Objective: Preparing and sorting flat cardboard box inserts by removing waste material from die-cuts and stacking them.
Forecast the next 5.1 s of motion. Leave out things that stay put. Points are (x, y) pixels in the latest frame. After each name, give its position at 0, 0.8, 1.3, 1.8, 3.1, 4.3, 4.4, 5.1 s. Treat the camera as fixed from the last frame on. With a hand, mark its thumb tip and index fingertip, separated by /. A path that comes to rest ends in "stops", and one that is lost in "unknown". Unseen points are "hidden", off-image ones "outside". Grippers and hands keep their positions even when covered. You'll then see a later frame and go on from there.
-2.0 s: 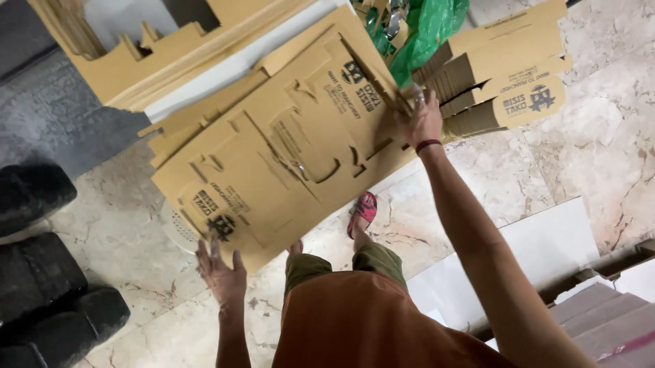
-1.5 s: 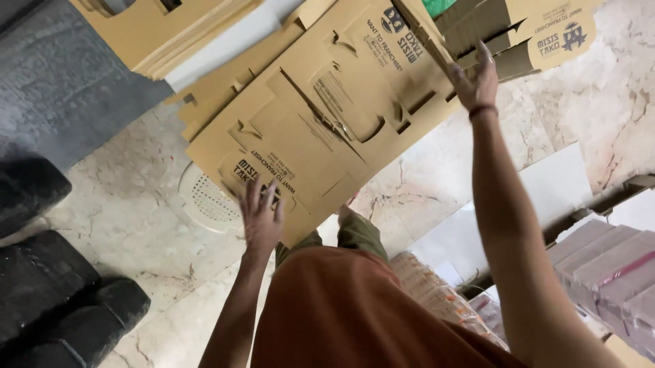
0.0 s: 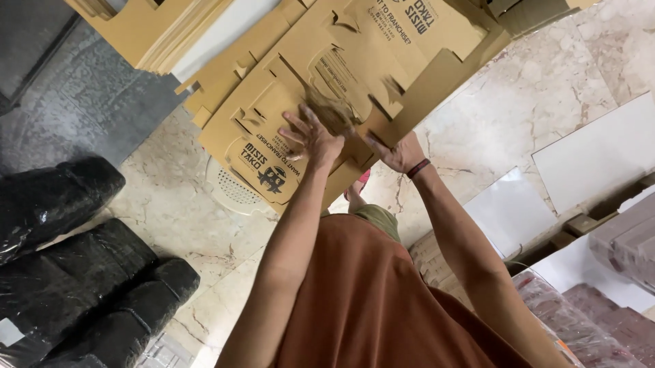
die-cut cardboard waste frame bundle: (343, 102) (332, 99) stops
left hand: (349, 134)/(300, 107) (336, 146)/(304, 116) (354, 146)/(311, 112) (341, 148)/(319, 118) (334, 149)/(326, 118) (309, 169)/(333, 140) (306, 168)/(339, 153) (314, 184)/(297, 137)
right hand: (365, 139)/(368, 136) (355, 149)/(350, 167) (357, 148)/(368, 168) (360, 148)/(352, 165) (359, 151)/(354, 168) (331, 178)/(339, 174) (333, 177)/(340, 178) (327, 179)/(327, 176)

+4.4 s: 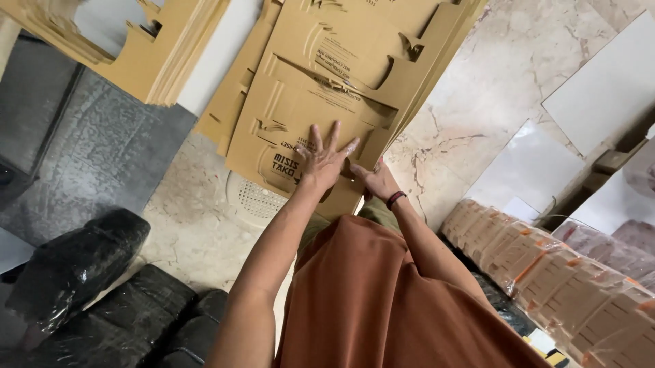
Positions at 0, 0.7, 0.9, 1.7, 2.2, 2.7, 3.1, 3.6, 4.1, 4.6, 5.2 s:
die-cut cardboard waste frame bundle: (338, 86) (341, 87) (338, 81) (352, 82) (347, 75) outside (356, 43) (381, 52) (330, 36) (339, 79) (339, 81)
left hand: (329, 164)/(357, 141) (348, 171)/(317, 133) (364, 204)/(331, 157) (355, 201)/(334, 164) (318, 205)/(299, 181) (140, 171)/(126, 129) (226, 210)/(221, 167) (231, 191)/(236, 169) (323, 235)/(283, 181) (350, 204)/(316, 169) (274, 170)/(259, 175)
right hand: (357, 166)/(364, 166) (352, 170)/(351, 167) (346, 158)/(350, 159) (451, 39)/(437, 20) outside outside outside outside outside (467, 30)/(450, 13) (481, 19)/(465, 21)

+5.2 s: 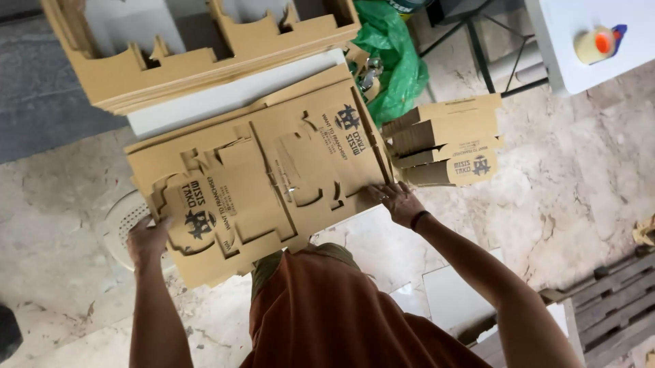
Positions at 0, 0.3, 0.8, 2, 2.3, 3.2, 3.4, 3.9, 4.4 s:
left hand: (171, 217)/(154, 214) (163, 217)/(138, 214) (162, 215)/(153, 215) (157, 212)/(146, 218) (156, 218)/(151, 220) (163, 217)/(150, 212) (161, 217)/(149, 209) (165, 224)/(154, 220) (164, 221)/(162, 221)
right hand: (386, 203)/(378, 198) (374, 157)/(387, 152) (367, 140)/(377, 142) (366, 149)/(377, 140) (371, 147)/(381, 145) (387, 167)/(397, 173) (381, 183)/(396, 180) (384, 184)/(392, 175) (365, 141)/(378, 145)

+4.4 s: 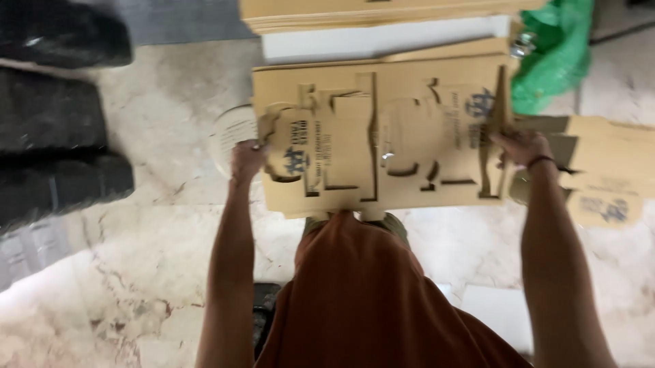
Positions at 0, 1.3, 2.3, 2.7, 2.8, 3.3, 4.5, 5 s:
die-cut cardboard waste frame bundle: (379, 138) (435, 122) outside outside outside outside outside outside
left hand: (266, 146)/(264, 145) (243, 70)/(224, 80) outside outside outside (294, 22)/outside (302, 175)/(267, 153) (292, 175)/(265, 157)
right hand: (490, 136)/(502, 144) outside outside outside outside (481, 17)/outside (483, 87)/(492, 72) (352, 173)/(378, 139)

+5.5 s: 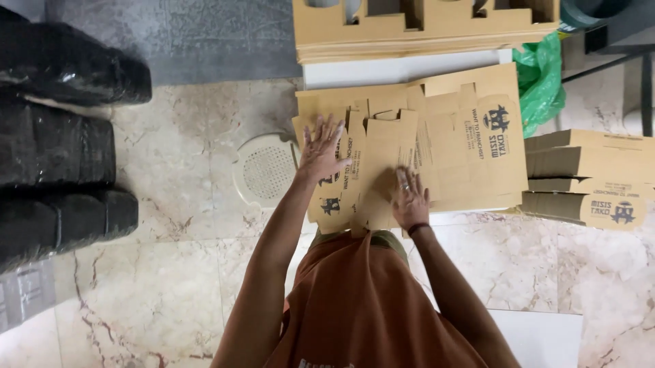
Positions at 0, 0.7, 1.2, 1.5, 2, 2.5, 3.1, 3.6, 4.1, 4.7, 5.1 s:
bunch of printed cardboard box blanks: (363, 172) (364, 194) (367, 187) (377, 180) (436, 196) (455, 187) (452, 191) (483, 186) (445, 233) (456, 189) (413, 169)
single printed cardboard box blank: hidden hidden hidden hidden (338, 151) (333, 152) (301, 156) (242, 127) (391, 95) (454, 184) (411, 166)
left hand: (351, 162)/(342, 121) (356, 155)/(343, 135) (348, 158)/(343, 149) (349, 155)/(346, 147) (342, 146)/(332, 125) (298, 167)/(293, 163) (268, 169)/(265, 168) (222, 144)/(223, 136) (388, 99)/(399, 84) (408, 171)/(424, 163) (381, 160)/(404, 159)
right hand: (394, 203)/(400, 170) (385, 219)/(378, 234) (389, 209)/(378, 209) (402, 218)/(392, 218) (442, 225)/(443, 221) (473, 198)/(484, 206) (467, 206)/(476, 216) (494, 208)/(499, 203) (487, 254)/(467, 227) (466, 205)/(464, 181) (436, 178)/(464, 161)

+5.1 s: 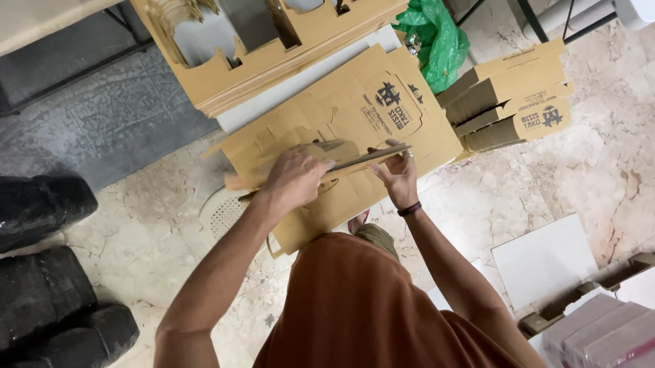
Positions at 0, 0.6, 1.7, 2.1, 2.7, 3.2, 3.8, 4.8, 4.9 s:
bunch of printed cardboard box blanks: (343, 167) (336, 163) (339, 143) (505, 119) (534, 82) (533, 90) (530, 83) stops
single printed cardboard box blank: (341, 164) (334, 158) (340, 140) (502, 120) (528, 86) (529, 94) hidden hidden hidden
left hand: (309, 172)/(330, 161) (310, 167)/(332, 147) (304, 170)/(282, 158) (471, 137)/(449, 118) (519, 114)/(494, 97) (501, 116)/(500, 116) (361, 168)/(344, 167) (377, 166)/(375, 142) (384, 164)/(384, 136)
right hand: (370, 164)/(386, 138) (373, 156)/(385, 159) (395, 146)/(405, 127) (547, 105)/(554, 87) (574, 76)/(576, 61) (561, 97)/(557, 92) (491, 99)/(493, 89) (428, 168)/(423, 178) (427, 166)/(423, 174)

